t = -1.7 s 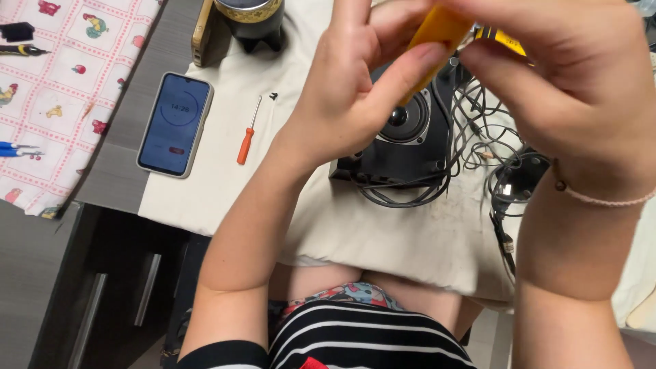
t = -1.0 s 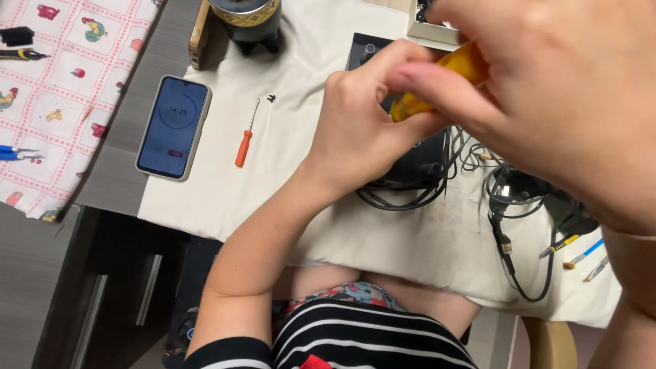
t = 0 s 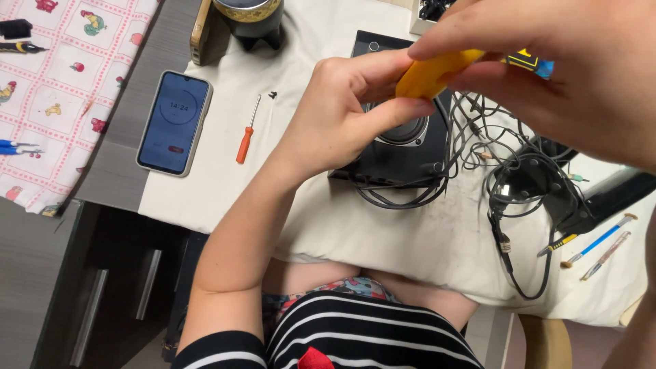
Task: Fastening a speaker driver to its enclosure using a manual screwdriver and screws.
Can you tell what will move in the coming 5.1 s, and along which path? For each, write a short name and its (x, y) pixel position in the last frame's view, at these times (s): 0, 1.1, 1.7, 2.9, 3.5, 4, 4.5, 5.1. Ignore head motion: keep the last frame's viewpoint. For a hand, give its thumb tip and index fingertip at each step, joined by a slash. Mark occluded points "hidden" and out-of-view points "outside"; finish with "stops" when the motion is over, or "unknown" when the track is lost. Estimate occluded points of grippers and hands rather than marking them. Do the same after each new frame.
yellow-handled screwdriver: (418, 84) (414, 107) (409, 107) (408, 103) (410, 90) (406, 112) (413, 91) (416, 101)
left hand: (428, 104)/(444, 70) (428, 122)/(417, 88) (414, 142)/(416, 93) (408, 121)/(416, 101) (419, 121)/(412, 93) (414, 126)/(420, 98) (429, 121)/(405, 113) (429, 115)/(412, 123)
right hand: (449, 76)/(424, 42) (416, 92)/(488, 85) (415, 105)/(439, 72) (424, 103)/(474, 80) (382, 83)/(507, 99) (417, 111)/(448, 84) (379, 111)/(495, 98) (433, 100)/(463, 68)

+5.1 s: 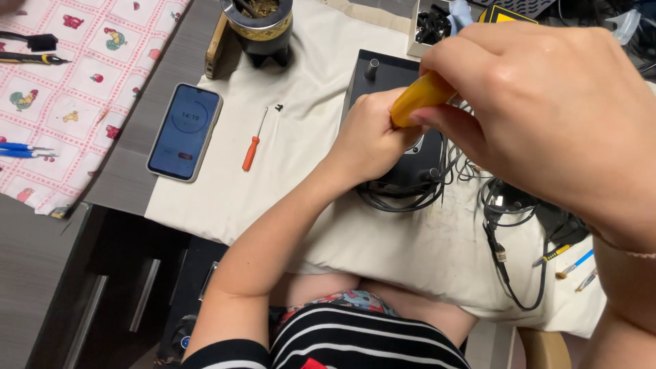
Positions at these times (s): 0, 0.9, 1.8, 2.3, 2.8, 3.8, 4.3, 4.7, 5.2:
yellow-handled screwdriver: (408, 109) (400, 106) (429, 107) (414, 101) (426, 96) (466, 127) (483, 133) (480, 138) (483, 132)
small black screw: (278, 108) (278, 108) (278, 108) (278, 108) (278, 108) (321, 106) (349, 105) (362, 113) (369, 123)
left hand: (420, 122)/(405, 129) (414, 124)/(399, 96) (407, 129)/(413, 116) (364, 123)/(367, 95) (354, 126)/(348, 88) (271, 106)/(267, 109) (345, 105)/(344, 99) (356, 112)/(358, 109) (363, 119)/(364, 116)
right hand: (422, 106)/(448, 78) (421, 113)/(426, 63) (391, 126)/(369, 63) (408, 127)/(389, 143) (399, 77)/(413, 107) (461, 118)/(439, 113) (467, 128)/(473, 115) (470, 132)/(472, 121) (480, 109)/(482, 119)

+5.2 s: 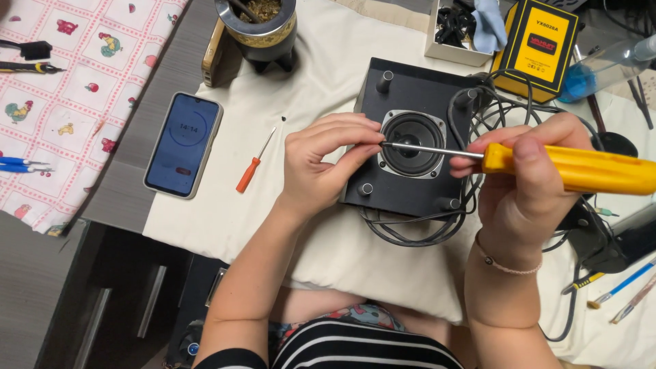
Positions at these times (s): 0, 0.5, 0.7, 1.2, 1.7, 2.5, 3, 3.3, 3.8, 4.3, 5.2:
yellow-handled screwdriver: (523, 164) (521, 134) (565, 123) (568, 125) (597, 127) (649, 106) (635, 110) (627, 107) (619, 104) (602, 96) (562, 100)
small black screw: (383, 144) (387, 137) (436, 120) (446, 121) (447, 119) (473, 98) (472, 100) (472, 101) (471, 104) (463, 105) (457, 122)
left hand: (376, 143)/(378, 140) (395, 157)/(384, 117) (389, 140)/(371, 84) (391, 140)/(365, 84) (405, 110)/(403, 93) (457, 103)/(458, 105) (460, 97)/(462, 101) (461, 99)/(462, 103) (462, 101)/(460, 104) (465, 103)/(460, 85) (438, 61)/(446, 75)
right hand: (521, 138)/(522, 147) (568, 103)/(514, 125) (629, 92)/(563, 111) (608, 86)/(589, 108) (653, 95)/(606, 117) (612, 75)/(635, 75) (604, 81)/(623, 85) (598, 79)/(617, 84) (597, 75)/(605, 84) (571, 72)/(600, 78) (503, 81)/(556, 85)

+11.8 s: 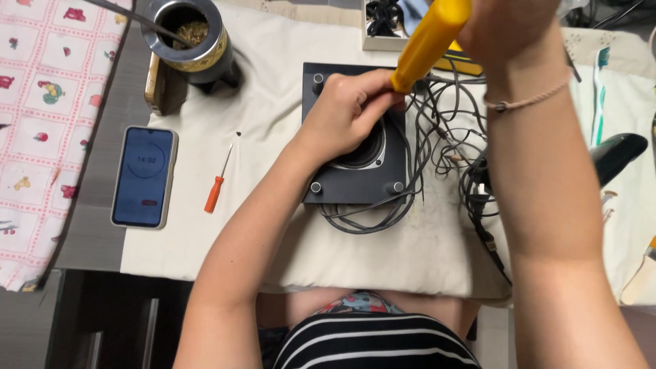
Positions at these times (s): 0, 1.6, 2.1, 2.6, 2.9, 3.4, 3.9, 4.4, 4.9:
yellow-handled screwdriver: (412, 66) (406, 52) (411, 61) (459, 65) (490, 67) (473, 117) (477, 105) (473, 52) (413, 46)
small black screw: (238, 133) (238, 133) (238, 133) (238, 133) (273, 119) (354, 87) (368, 79) (357, 82) (333, 112)
left hand: (394, 93)/(408, 89) (387, 99)/(393, 105) (394, 99)/(395, 107) (221, 126)/(225, 116) (235, 134)/(240, 139) (345, 88)/(344, 66) (361, 80)/(363, 64) (330, 73)/(310, 28) (327, 133)/(308, 58)
right hand: (423, 25)/(397, 11) (378, 46)/(429, 22) outside/(420, 38) unknown

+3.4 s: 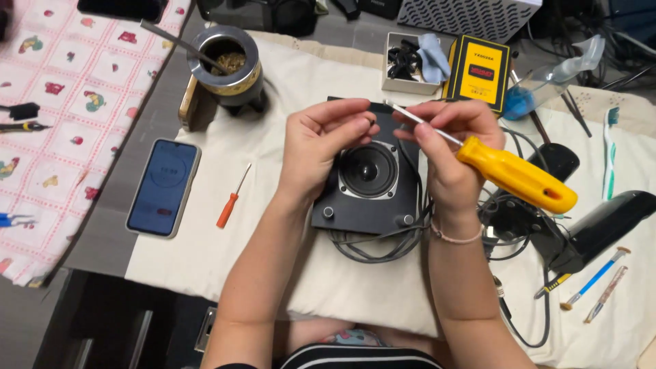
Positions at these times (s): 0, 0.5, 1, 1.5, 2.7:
yellow-handled screwdriver: (484, 160) (487, 149) (486, 100) (430, 90) (425, 93)
small black screw: (371, 121) (385, 115) (375, 117) (349, 142) (350, 143)
left hand: (364, 121)/(364, 102) (379, 115)/(382, 101) (350, 107)/(336, 66) (342, 161)/(330, 91) (347, 151)/(339, 103)
right hand: (421, 122)/(435, 118) (422, 123)/(429, 121) (417, 101)/(420, 106) (373, 112)/(380, 118) (369, 113)/(378, 122)

